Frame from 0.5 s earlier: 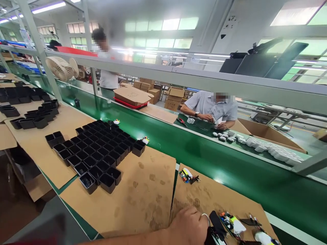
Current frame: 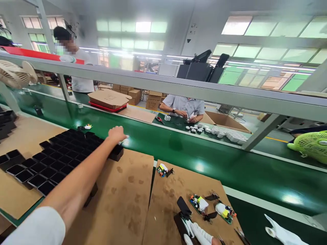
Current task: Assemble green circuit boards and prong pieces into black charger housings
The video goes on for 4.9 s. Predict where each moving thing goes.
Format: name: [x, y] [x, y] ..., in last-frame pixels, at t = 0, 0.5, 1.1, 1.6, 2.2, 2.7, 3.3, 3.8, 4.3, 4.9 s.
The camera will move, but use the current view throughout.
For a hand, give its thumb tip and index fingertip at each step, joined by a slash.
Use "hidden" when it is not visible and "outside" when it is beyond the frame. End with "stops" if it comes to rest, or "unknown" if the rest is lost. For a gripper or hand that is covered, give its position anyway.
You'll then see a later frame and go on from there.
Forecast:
black charger housing with end cap: [185, 216] [182, 223] [182, 226] [179, 232] [179, 234] [177, 232] [180, 229] [174, 230] stops
green circuit board with black end cap: [154, 152] [141, 139] [148, 198] stops
left hand: [131, 134]/[128, 130] [145, 148]/[143, 141] outside/[180, 230] outside/[177, 231] outside/[176, 234] outside/[174, 235] [172, 244]/[174, 230] outside/[168, 232] outside/[169, 233] outside/[170, 234]

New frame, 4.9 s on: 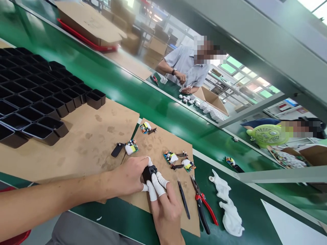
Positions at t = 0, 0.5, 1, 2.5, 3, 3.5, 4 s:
black charger housing with end cap: [149, 173] [151, 175] [151, 172] hidden hidden [162, 204] [161, 201]
left hand: [143, 183]/[145, 174] [144, 162]/[152, 158] [143, 159]/[151, 156] unknown

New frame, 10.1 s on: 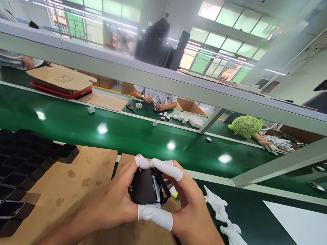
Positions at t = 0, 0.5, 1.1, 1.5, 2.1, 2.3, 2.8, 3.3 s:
black charger housing with end cap: [146, 186] [150, 193] [145, 174] [146, 188] [151, 224] [151, 221] [149, 224] [143, 233]
left hand: [159, 212]/[156, 171] [156, 201]/[157, 169] [152, 191]/[142, 154] [149, 202]/[140, 181] outside/[103, 226] [101, 244]/[100, 228] outside/[116, 234] outside/[138, 216]
right hand: [139, 214]/[153, 164] [154, 195]/[142, 165] [148, 183]/[138, 160] [144, 219]/[151, 171] [149, 231]/[156, 208] [148, 225]/[154, 216] [145, 228]/[149, 219] outside/[154, 236]

